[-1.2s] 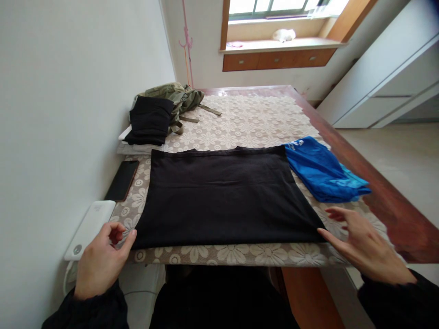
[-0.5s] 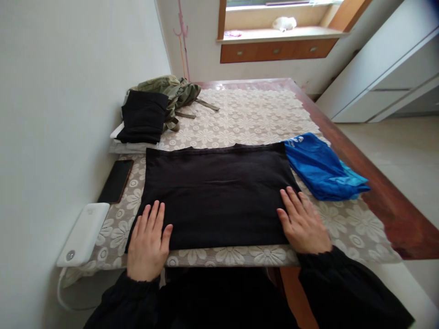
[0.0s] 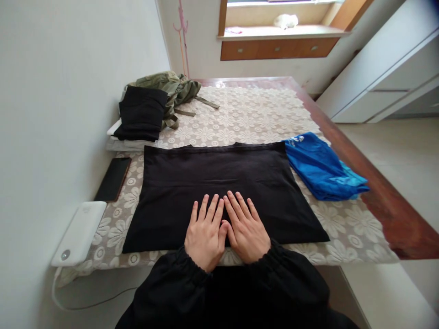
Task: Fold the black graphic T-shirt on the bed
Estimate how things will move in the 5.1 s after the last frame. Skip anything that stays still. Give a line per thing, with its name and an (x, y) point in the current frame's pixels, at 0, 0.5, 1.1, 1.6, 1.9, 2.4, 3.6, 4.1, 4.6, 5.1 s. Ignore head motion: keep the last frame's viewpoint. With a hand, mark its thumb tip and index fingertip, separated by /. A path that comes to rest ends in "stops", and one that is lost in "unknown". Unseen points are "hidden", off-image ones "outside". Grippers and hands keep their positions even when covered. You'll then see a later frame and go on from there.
blue garment with white print: (321, 168) (321, 168) (321, 168) (321, 168) (321, 168) (321, 168) (321, 168) (314, 163) (317, 158) (318, 156)
left hand: (226, 223)/(225, 199) (223, 224)/(222, 201) (192, 239)/(184, 212) (220, 222)/(222, 196) (217, 183)/(215, 165) (199, 164)/(195, 149) stops
right hand: (225, 222)/(223, 198) (226, 222)/(223, 198) (254, 228)/(260, 203) (227, 210)/(224, 184) (217, 178)/(219, 159) (236, 160)/(240, 145) (267, 144)/(265, 136) (306, 138)/(302, 136) (321, 130)/(322, 122) (294, 151)/(291, 140)

